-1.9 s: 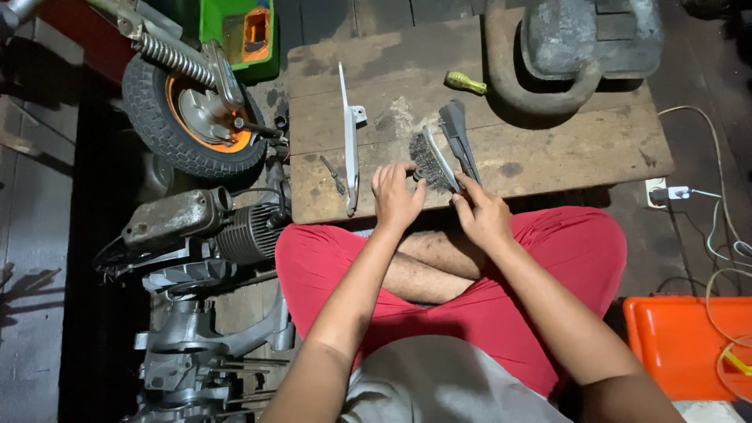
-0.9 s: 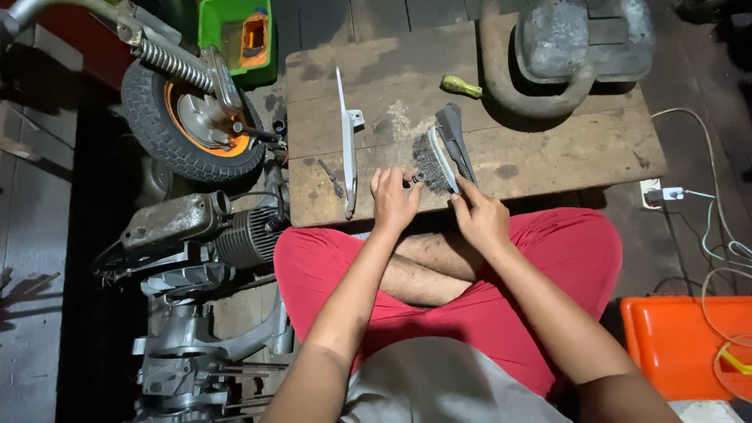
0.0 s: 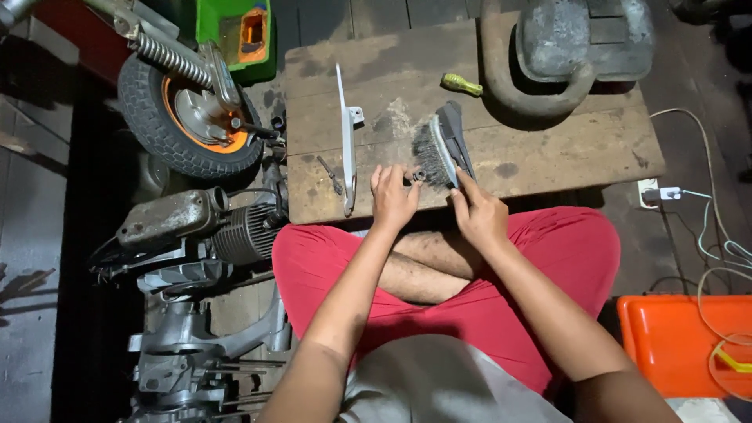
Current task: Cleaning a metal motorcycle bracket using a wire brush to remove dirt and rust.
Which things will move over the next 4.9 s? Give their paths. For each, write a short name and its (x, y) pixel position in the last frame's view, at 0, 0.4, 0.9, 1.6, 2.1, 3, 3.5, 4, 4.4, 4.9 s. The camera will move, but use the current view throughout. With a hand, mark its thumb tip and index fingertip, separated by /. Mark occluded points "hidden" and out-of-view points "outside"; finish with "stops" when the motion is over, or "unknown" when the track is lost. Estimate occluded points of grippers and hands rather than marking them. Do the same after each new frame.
wire brush: (438, 154) (440, 154) (434, 156) (436, 156) (439, 173) (433, 158) (435, 159) (437, 151) (439, 152) (429, 157)
right hand: (454, 194)/(457, 172) (453, 193)/(458, 173) (448, 196)/(452, 177) (449, 193)/(455, 175) (458, 211)/(462, 191) (449, 196)/(452, 175) (452, 197)/(455, 183) (448, 195)/(449, 170) (454, 196)/(452, 174) (451, 207)/(447, 179)

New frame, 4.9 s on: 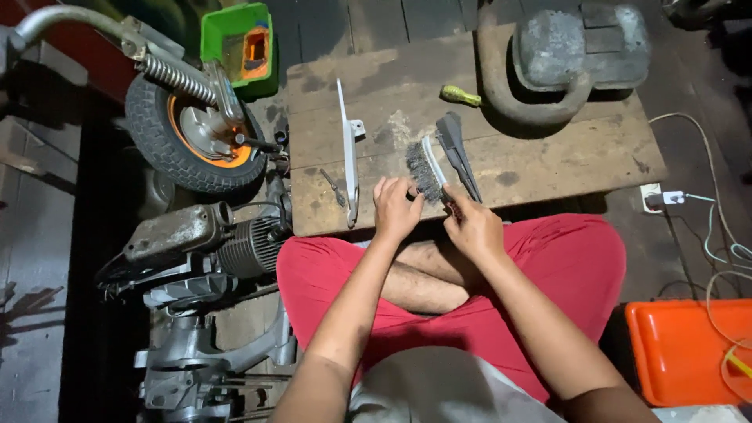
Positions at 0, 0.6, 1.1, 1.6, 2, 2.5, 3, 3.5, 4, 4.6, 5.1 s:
wire brush: (429, 169) (439, 161) (438, 164) (436, 166) (421, 166) (429, 170) (437, 179) (453, 168) (455, 173) (437, 165) (430, 159)
right hand: (452, 218)/(447, 191) (456, 213)/(453, 182) (453, 214)/(451, 184) (453, 215)/(449, 186) (442, 217)/(439, 186) (460, 214)/(450, 188) (469, 224)/(461, 196) (482, 216)/(476, 190) (483, 221)/(478, 192) (456, 212)/(451, 180) (453, 211)/(449, 179)

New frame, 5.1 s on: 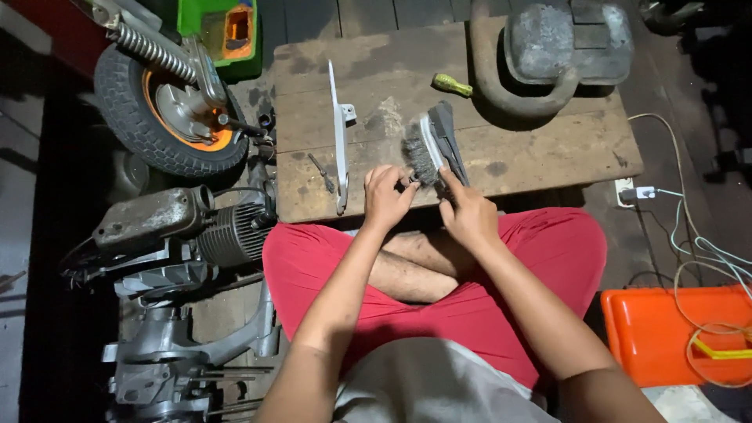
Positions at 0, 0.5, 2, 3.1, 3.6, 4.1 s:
wire brush: (425, 150) (427, 141) (428, 146) (439, 141) (441, 143) (429, 147)

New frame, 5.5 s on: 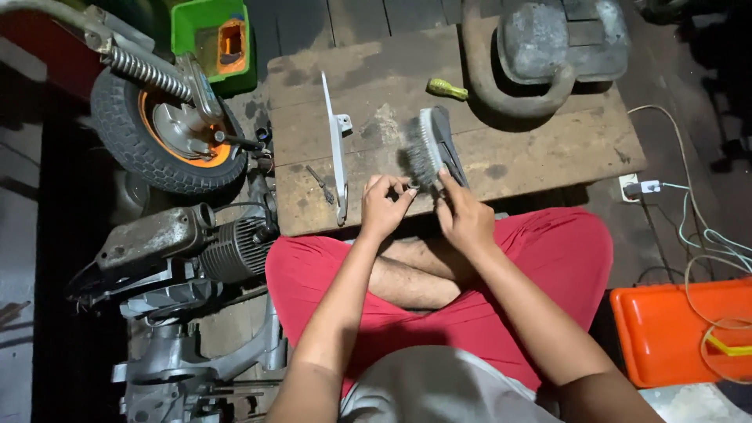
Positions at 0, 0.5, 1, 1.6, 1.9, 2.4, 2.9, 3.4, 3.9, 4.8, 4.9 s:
wire brush: (425, 147) (430, 148) (419, 153) (416, 150) (413, 152) (438, 141) (440, 150) (443, 152) (440, 149) stops
small metal fitting with ring end: (409, 186) (411, 187) (406, 188) (406, 186) (404, 188) (410, 174) (372, 147) (349, 151) (358, 154) (408, 161) (409, 156)
silver slotted metal bracket: (336, 145) (336, 145) (336, 145) (336, 145) (336, 145) (336, 145) (336, 145) (349, 135) (363, 136) (399, 140) (397, 140)
left hand: (412, 195)/(399, 195) (412, 195)/(400, 196) (412, 195)/(399, 196) (410, 194)/(397, 195) (410, 194)/(396, 196) (414, 181)/(402, 185) (379, 161)/(359, 141) (359, 154)/(350, 143) (367, 160)/(358, 149) (416, 168)/(409, 156) (412, 166)/(401, 157)

